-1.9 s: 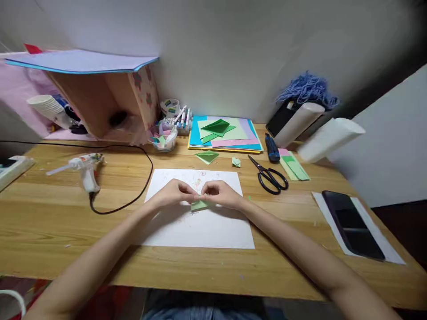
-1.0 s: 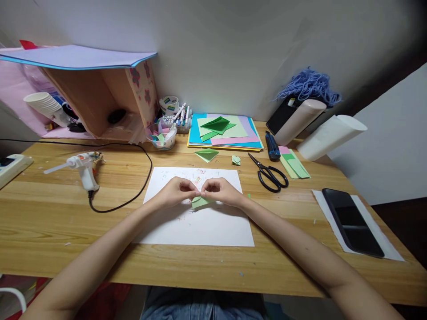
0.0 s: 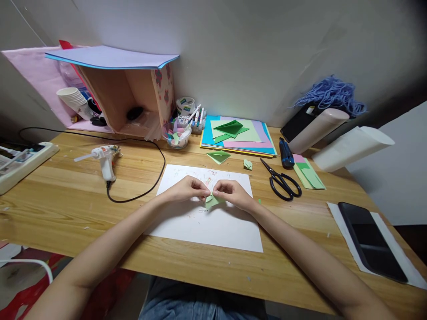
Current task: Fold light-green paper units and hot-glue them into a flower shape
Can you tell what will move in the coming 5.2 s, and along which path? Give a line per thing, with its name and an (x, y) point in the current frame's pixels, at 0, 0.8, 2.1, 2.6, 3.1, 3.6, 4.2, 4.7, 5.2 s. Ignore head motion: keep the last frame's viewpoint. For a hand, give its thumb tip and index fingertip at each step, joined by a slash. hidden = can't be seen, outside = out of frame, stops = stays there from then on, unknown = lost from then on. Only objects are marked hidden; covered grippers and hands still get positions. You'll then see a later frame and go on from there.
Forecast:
light-green folded paper unit: (211, 201) (212, 202) (212, 200) (211, 199) (212, 188) (211, 196) (211, 196) (211, 191) (210, 191)
left hand: (212, 195)/(210, 199) (213, 194)/(210, 199) (212, 193)/(210, 196) (212, 191)/(209, 196) (212, 186)/(208, 191) (214, 186)/(212, 193) (212, 185)/(211, 189) stops
right hand: (214, 194)/(215, 196) (215, 194)/(214, 197) (214, 194)/(215, 195) (215, 192)/(215, 193) (217, 185)/(215, 182) (216, 185)/(217, 186) (219, 191)/(210, 186) (219, 185)/(214, 181) (216, 185)/(216, 187)

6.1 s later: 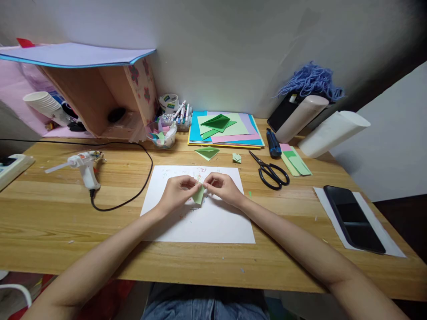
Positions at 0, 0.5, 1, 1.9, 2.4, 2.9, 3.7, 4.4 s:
light-green folded paper unit: (198, 193) (198, 193) (197, 193) (198, 193) (197, 191) (200, 183) stops
left hand: (201, 185)/(200, 188) (201, 184)/(201, 186) (201, 184)/(200, 187) (200, 184)/(201, 185) (199, 182)/(197, 184) (200, 184)/(200, 178) (203, 184)/(202, 183) (200, 181)/(199, 184)
right hand: (204, 185)/(205, 187) (202, 189)/(205, 188) (202, 188)/(205, 189) (203, 185)/(204, 188) (205, 183)/(206, 187) (206, 179)/(208, 181) (209, 183)/(199, 175) (205, 184)/(199, 176)

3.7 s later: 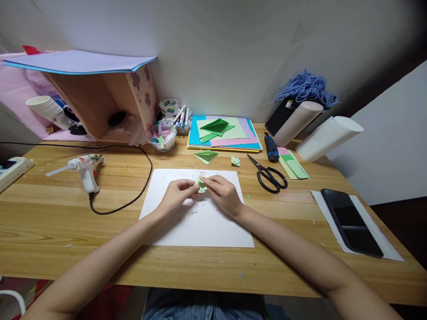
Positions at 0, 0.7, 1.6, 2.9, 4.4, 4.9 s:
light-green folded paper unit: (201, 185) (199, 185) (200, 191) (200, 195) (200, 187) (200, 187)
left hand: (202, 187)/(201, 186) (199, 184)/(199, 187) (201, 190)/(198, 195) (204, 193)/(199, 197) (201, 186)/(198, 192) (201, 186)/(199, 191)
right hand: (208, 186)/(198, 178) (204, 187)/(198, 179) (203, 188)/(204, 190) (201, 192)/(209, 202) (201, 188)/(207, 193) (200, 186)/(209, 193)

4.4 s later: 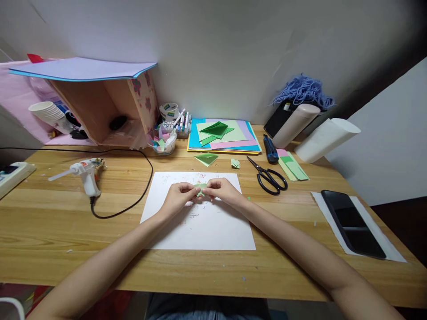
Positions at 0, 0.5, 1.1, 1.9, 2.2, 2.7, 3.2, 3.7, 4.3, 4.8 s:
light-green folded paper unit: (201, 190) (201, 190) (199, 190) (203, 194) (201, 193) (200, 195) (225, 160) stops
light-green folded paper triangle: (206, 159) (206, 159) (206, 159) (206, 159) (206, 159) (206, 159) (206, 159) (206, 159) (194, 171) (193, 181)
left hand: (201, 188)/(199, 194) (202, 188)/(200, 193) (202, 190)/(199, 195) (206, 193)/(203, 197) (205, 191)/(201, 197) (204, 192)/(197, 198) (198, 184)/(199, 176) (198, 183)/(199, 177) (191, 177)/(195, 171) (192, 178)/(194, 181)
right hand: (202, 191)/(208, 196) (201, 189)/(210, 195) (203, 194)/(207, 197) (208, 188)/(206, 203) (202, 192)/(206, 201) (201, 193)/(203, 204) (228, 162)/(229, 157) (223, 163)/(218, 158) (203, 168)/(200, 168) (209, 188)/(196, 184)

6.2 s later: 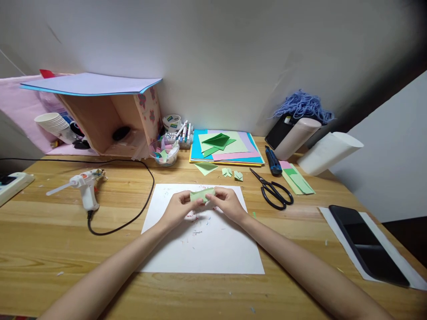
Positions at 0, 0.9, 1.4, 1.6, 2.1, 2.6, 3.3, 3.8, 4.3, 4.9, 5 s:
light-green folded paper triangle: (202, 196) (202, 200) (202, 199) (203, 200) (203, 204) (202, 204) (203, 205) (202, 204) (202, 199) stops
right hand: (207, 195)/(211, 204) (208, 194)/(208, 194) (207, 194)/(209, 195) (207, 195)/(209, 196) (205, 198)/(205, 198) (205, 199)/(207, 200) (206, 198)/(206, 200) (206, 195)/(207, 200) (200, 202)/(200, 205) (202, 199)/(202, 203) (204, 196)/(203, 203)

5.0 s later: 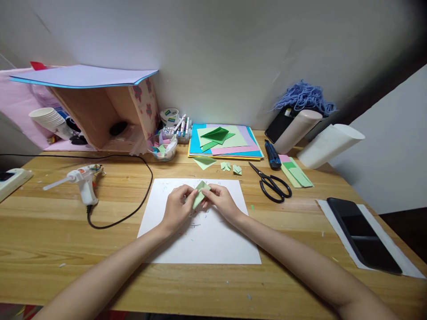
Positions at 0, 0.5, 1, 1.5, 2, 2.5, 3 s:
left hand: (197, 191)/(196, 199) (198, 192)/(197, 201) (196, 191)/(195, 198) (195, 194)/(192, 201) (204, 197)/(201, 201) (201, 196)/(198, 207) (198, 202)/(197, 204)

